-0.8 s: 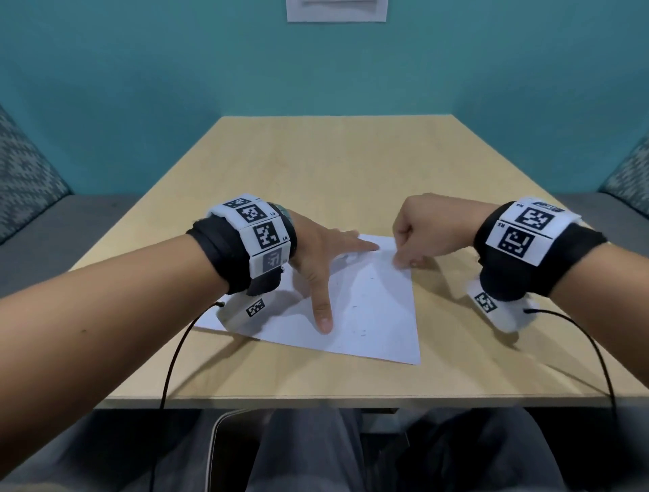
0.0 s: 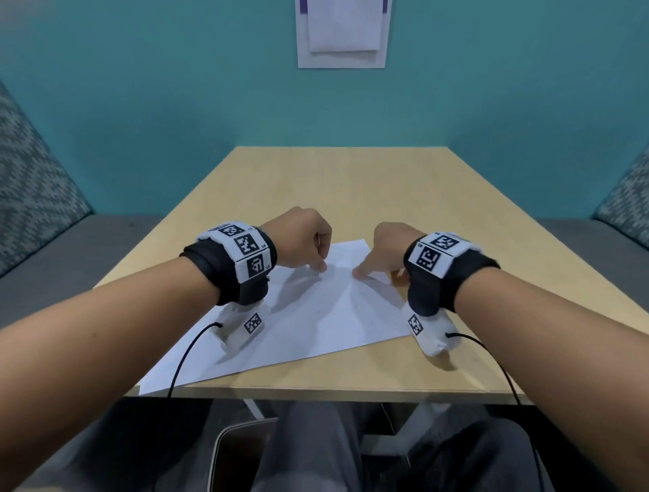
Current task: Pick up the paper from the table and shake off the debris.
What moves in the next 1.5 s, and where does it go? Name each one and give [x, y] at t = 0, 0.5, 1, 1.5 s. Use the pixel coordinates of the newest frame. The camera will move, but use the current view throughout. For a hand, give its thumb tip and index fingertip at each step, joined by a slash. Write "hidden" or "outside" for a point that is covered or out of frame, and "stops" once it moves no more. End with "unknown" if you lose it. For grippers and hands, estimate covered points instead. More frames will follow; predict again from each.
white sheet of paper: [299, 312] [287, 312] [287, 313] [240, 346]
left hand: [322, 267]/[317, 258] [275, 271]/[269, 245] [267, 276]/[246, 262] [162, 301]/[141, 305]
right hand: [358, 269]/[382, 260] [361, 279]/[382, 269] [371, 267]/[378, 266] [336, 275]/[347, 279]

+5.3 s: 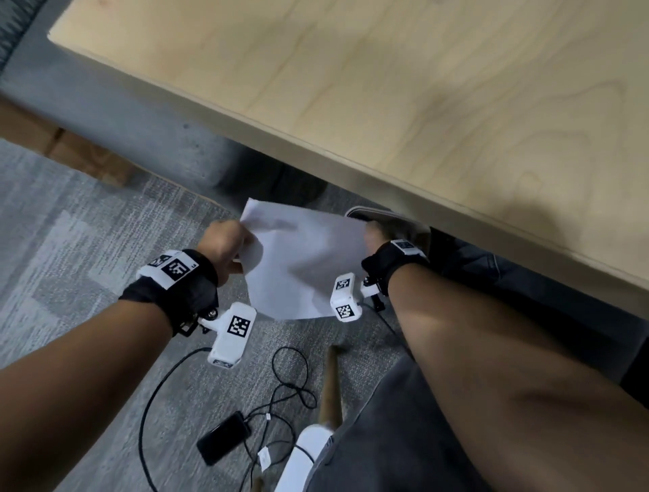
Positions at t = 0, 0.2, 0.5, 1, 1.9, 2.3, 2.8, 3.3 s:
white sheet of paper: [302, 261] [301, 259] [299, 250] [299, 246] [274, 275] [188, 426] hidden outside
left hand: [248, 243]/[256, 238] [245, 241]/[248, 235] [238, 242]/[242, 235] [238, 242]/[245, 232] [242, 247]/[227, 257] unknown
right hand: [360, 238]/[341, 237] [345, 243]/[332, 252] [362, 243]/[354, 247] [353, 248]/[346, 248] [310, 241]/[312, 246] unknown

